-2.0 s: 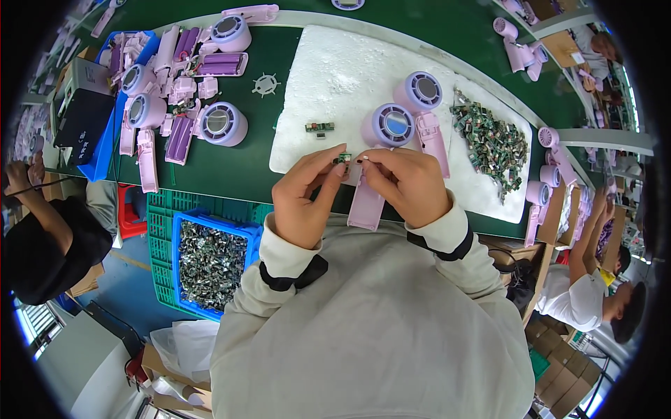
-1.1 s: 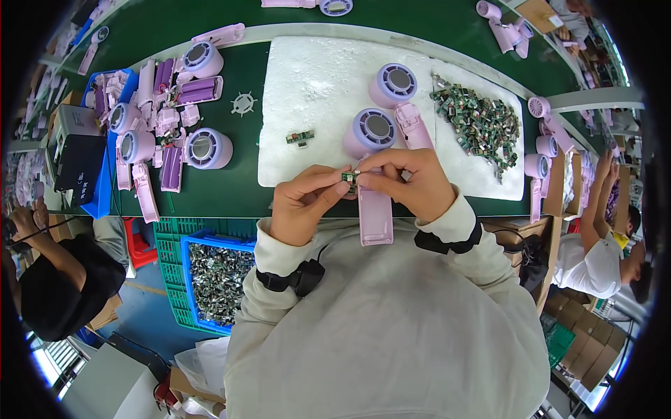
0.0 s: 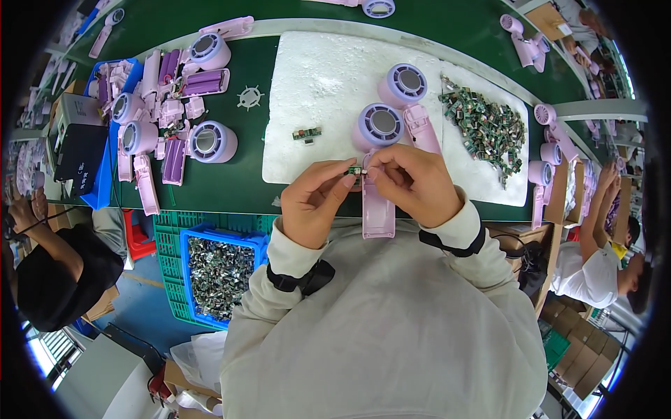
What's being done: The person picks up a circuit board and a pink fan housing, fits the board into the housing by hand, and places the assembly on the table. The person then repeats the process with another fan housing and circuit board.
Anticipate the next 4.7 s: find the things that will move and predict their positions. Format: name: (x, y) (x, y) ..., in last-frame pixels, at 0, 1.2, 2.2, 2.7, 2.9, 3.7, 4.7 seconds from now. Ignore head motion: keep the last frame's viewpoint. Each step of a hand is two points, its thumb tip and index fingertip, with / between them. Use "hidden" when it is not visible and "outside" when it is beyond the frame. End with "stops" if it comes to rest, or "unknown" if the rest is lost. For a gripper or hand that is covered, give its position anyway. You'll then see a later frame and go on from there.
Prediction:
pink fan housing: (377, 162) (382, 173) (488, 36) (533, 59) stops
pink fan housing: (363, 4) (363, 4) (363, 4) (436, 7) (430, 6) (339, 136) (351, 144)
small green circuit board: (306, 133) (306, 133) (314, 155) (318, 165) (302, 170) (311, 180) (312, 163)
left hand: (348, 185)/(352, 161) (356, 191)/(363, 172) (317, 146)/(318, 126) (309, 167)/(306, 154) (297, 177)/(293, 163) (319, 188)/(312, 171) (320, 175)/(316, 152)
right hand: (375, 178)/(375, 168) (375, 180)/(373, 172) (485, 31)/(503, 37) (428, 27)/(435, 6) (429, 25)/(432, 4) (354, 140)/(328, 115) (349, 161)/(339, 153)

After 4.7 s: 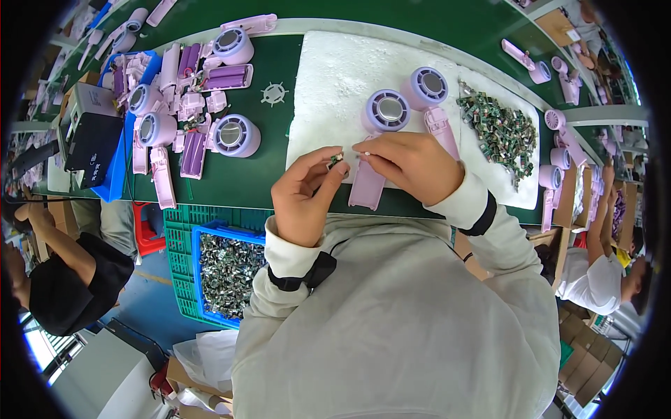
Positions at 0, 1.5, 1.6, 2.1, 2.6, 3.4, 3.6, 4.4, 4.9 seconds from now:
pink fan housing: (377, 142) (382, 153) (382, 157) (383, 155) (378, 158) (383, 156) (385, 159) stops
small green circuit board: (335, 160) (353, 164) (358, 170) (354, 172) (341, 178) (354, 167) (359, 168) (372, 174) (373, 171)
left hand: (343, 173)/(339, 150) (348, 178)/(353, 158) (351, 183)/(357, 160) (360, 182)/(354, 160) (351, 181)/(340, 165) (351, 179)/(352, 156) (353, 181)/(355, 159) (366, 189)/(372, 171) (366, 184)/(372, 165)
right hand: (371, 160)/(362, 152) (376, 169)/(371, 158) (378, 172)/(373, 160) (375, 173)/(370, 160) (370, 180)/(367, 169) (376, 170)/(371, 160) (379, 172)/(374, 163) (384, 176)/(385, 170) (387, 174)/(385, 169)

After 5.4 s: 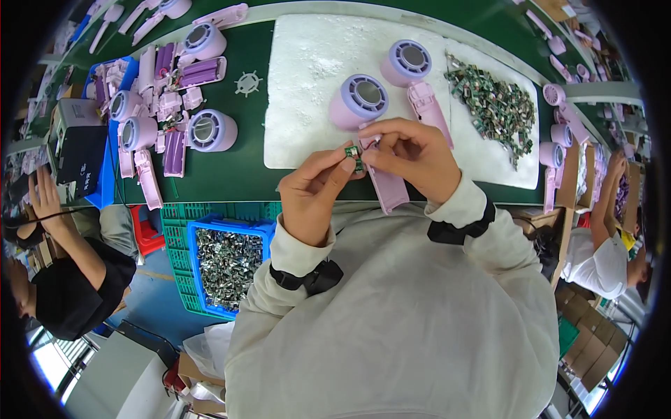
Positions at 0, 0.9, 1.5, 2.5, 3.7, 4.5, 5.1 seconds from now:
pink fan housing: (372, 138) (364, 136) (360, 133) (361, 140) outside outside outside
pink fan housing: outside outside outside outside outside outside (393, 62)
left hand: (347, 167)/(349, 146) (348, 169)/(348, 146) (343, 166)/(346, 145) (334, 169)/(342, 148) (459, 113)/(478, 82) (444, 113)/(460, 93) (339, 176)/(329, 147)
right hand: (372, 157)/(363, 145) (369, 157)/(369, 144) (373, 157)/(368, 147) (363, 169)/(358, 158) outside outside (420, 56)/(390, 6)

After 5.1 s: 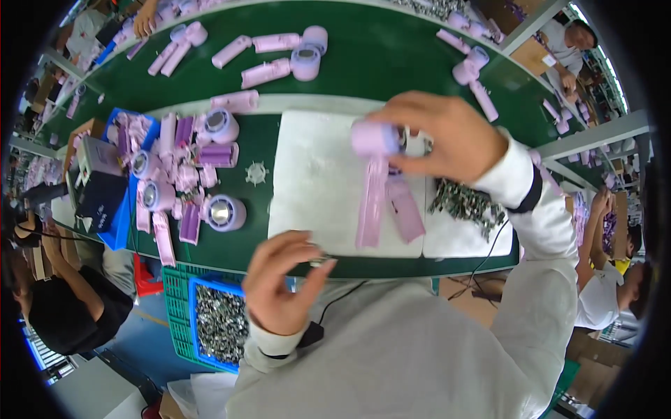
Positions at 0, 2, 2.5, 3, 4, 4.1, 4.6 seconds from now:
pink fan housing: (375, 164) (346, 236) (346, 236) (343, 235) (352, 231) stops
small green circuit board: (320, 260) hidden hidden (314, 253) (328, 242) (327, 244) (336, 244)
left hand: (328, 263)/(320, 243) (317, 262)/(319, 248) (324, 264)/(331, 254) (320, 260)/(313, 244) (321, 253)/(324, 235) (322, 254)/(325, 235) (328, 257)/(333, 239)
right hand: (396, 162)/(374, 118) (337, 252)/(333, 244) (342, 255)/(336, 248) (339, 255)/(331, 248) (345, 245)/(340, 237) stops

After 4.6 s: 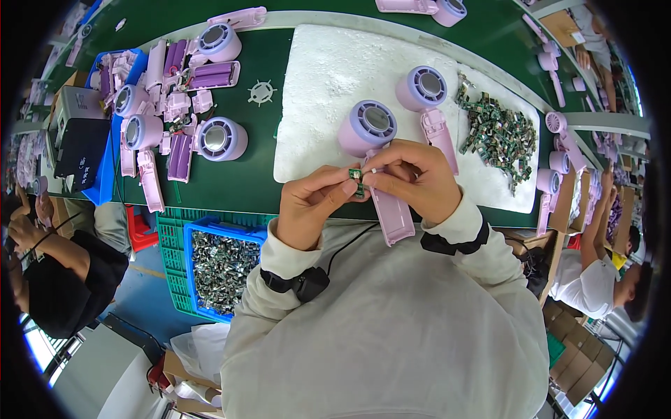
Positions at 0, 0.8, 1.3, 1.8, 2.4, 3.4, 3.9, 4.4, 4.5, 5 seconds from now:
pink fan housing: (377, 164) (375, 163) (373, 159) (365, 158) (487, 15) (549, 65) stops
pink fan housing: (432, 7) (432, 7) (432, 7) (432, 7) (432, 7) (536, 38) (373, 141) (366, 143) stops
small green circuit board: hidden hidden hidden hidden hidden (458, 92) (314, 168) hidden hidden hidden
left hand: (345, 191)/(353, 169) (344, 192)/(349, 171) (349, 190)/(350, 168) (349, 188)/(350, 165) (447, 122)/(463, 95) (445, 103)/(461, 92) (316, 184)/(309, 160) (368, 219)/(379, 209) stops
right hand: (370, 182)/(366, 170) (378, 192)/(372, 178) (375, 182)/(374, 170) (366, 183)/(369, 174) (519, 13)/(503, 4) (503, 40)/(508, 22) (377, 136)/(354, 122) (372, 168)/(352, 156) (372, 169)/(353, 156) (373, 168)/(359, 158)

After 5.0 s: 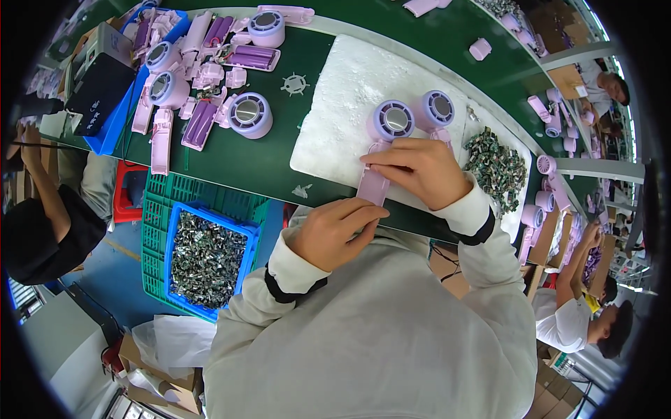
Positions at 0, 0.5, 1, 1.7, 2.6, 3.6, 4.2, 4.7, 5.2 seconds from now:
pink fan housing: (382, 150) (381, 150) (381, 151) (387, 170) (388, 166) (390, 161) (386, 162) (385, 155) (448, 14)
small green circuit board: hidden hidden hidden (362, 171) (364, 173) (366, 171) (365, 175) (365, 163) (436, 0)
left hand: (372, 223)/(384, 213) (372, 224)/(385, 214) (372, 220)/(382, 206) (348, 180)/(359, 159) (355, 181)/(364, 163) (355, 180)/(363, 161) (354, 184)/(363, 165) (351, 177)/(359, 155) (358, 224)/(363, 211)
right hand: (382, 175)/(371, 164) (381, 171)/(367, 159) (371, 166)/(368, 156) (378, 181)/(375, 170) (384, 196)/(379, 186) (388, 179)/(387, 166) (384, 181)/(384, 170) (377, 167)/(381, 159) (445, 9)/(440, 6)

